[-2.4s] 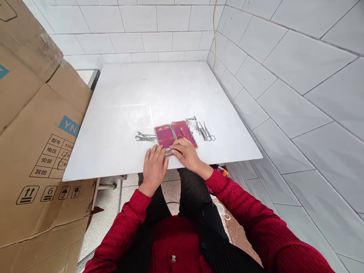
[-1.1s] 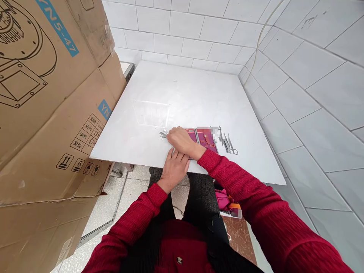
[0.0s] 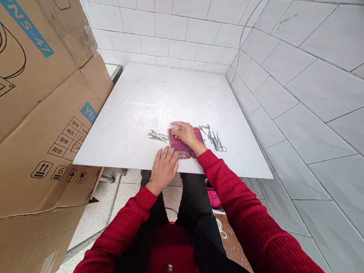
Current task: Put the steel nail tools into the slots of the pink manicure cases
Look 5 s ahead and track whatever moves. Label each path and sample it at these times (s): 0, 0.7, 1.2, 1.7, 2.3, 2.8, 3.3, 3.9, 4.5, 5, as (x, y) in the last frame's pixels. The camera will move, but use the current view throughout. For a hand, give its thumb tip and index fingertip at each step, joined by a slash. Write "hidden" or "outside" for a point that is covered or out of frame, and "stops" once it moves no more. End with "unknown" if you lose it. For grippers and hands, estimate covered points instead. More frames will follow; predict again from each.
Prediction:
right hand: (173, 132)/(170, 125) (175, 130)/(168, 129) (175, 132)/(169, 132) (174, 134)/(170, 135) (162, 138)/(161, 138) (162, 139)/(161, 142) (161, 137)/(159, 140) (161, 138)/(162, 140) (158, 140)/(161, 145) (159, 140)/(158, 143)

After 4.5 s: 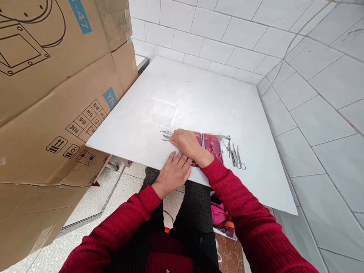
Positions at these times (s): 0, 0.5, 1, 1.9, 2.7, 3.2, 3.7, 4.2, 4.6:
flat steel nail tool: hidden (170, 138) (186, 140) (191, 135) (189, 139) (187, 141) hidden hidden hidden
right hand: (173, 139)/(174, 145) (173, 139)/(172, 142) (184, 135)/(182, 126) (190, 132)/(188, 124) (192, 133)/(186, 132) (190, 136)/(186, 137) (185, 134)/(181, 137) (176, 139)/(174, 143) (176, 135)/(176, 139)

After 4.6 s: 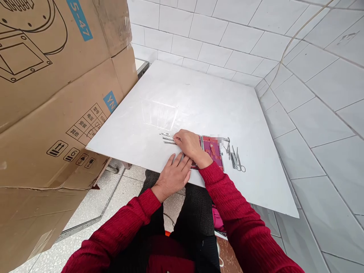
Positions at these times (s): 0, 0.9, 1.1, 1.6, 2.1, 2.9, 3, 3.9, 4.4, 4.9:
thin steel nail pick: hidden (169, 140) (169, 140) (171, 140) (184, 138) (189, 132) (189, 133) (185, 140) hidden hidden
right hand: (176, 138)/(175, 142) (177, 138)/(177, 141) (177, 138)/(177, 141) (175, 141)/(173, 144) (186, 133)/(184, 136) (195, 129)/(192, 133) (195, 130)/(192, 133) (188, 133)/(185, 136) (177, 140)/(176, 145) (174, 143)/(173, 147)

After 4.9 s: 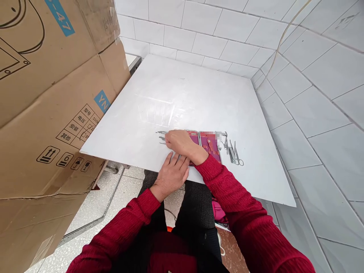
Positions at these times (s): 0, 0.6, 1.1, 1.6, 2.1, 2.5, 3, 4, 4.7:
flat steel nail file: (166, 139) (189, 135) (187, 137) (187, 139) (187, 140) (186, 141) (187, 142) hidden hidden
right hand: (171, 141)/(170, 145) (189, 131)/(188, 124) (189, 131)/(186, 129) (191, 132)/(184, 133) (190, 133)/(184, 133) (190, 132)/(185, 132) (189, 133)/(185, 133) (171, 140)/(171, 143) (170, 143)/(170, 145)

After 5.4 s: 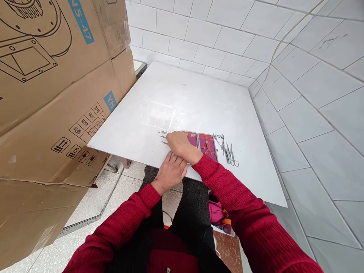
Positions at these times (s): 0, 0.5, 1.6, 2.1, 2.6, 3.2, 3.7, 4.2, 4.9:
steel cuticle pusher: (166, 138) (167, 137) (186, 138) (186, 139) hidden hidden hidden (188, 139) (188, 139)
small steel nail tool: hidden hidden (167, 133) (167, 133) (167, 133) (167, 133) (167, 133) (191, 135) (188, 136)
left hand: (186, 166)/(187, 161) (185, 166)/(189, 156) stops
right hand: (173, 143)/(171, 144) (174, 141)/(172, 144) (193, 132)/(186, 131) (193, 136)/(185, 134) (182, 135)/(180, 138) (171, 132)/(172, 136) (172, 134)/(171, 135) (193, 137)/(190, 124) (191, 136)/(187, 130)

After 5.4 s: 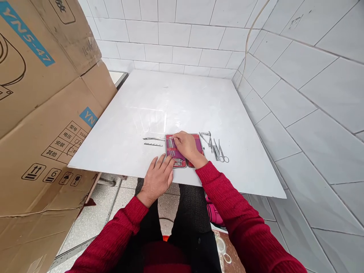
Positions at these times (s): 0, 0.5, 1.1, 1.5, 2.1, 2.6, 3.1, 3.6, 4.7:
pointed steel nail tool: (152, 139) (152, 139) (151, 140) (163, 135) (175, 137) (175, 142) (175, 144) hidden hidden
right hand: (176, 138)/(172, 139) (173, 138)/(170, 140) (156, 142)/(157, 145) (168, 138)/(165, 138) (177, 140)/(173, 131) (177, 140)/(174, 141) (177, 140)/(172, 141) (160, 142)/(159, 146) (155, 147)/(154, 146)

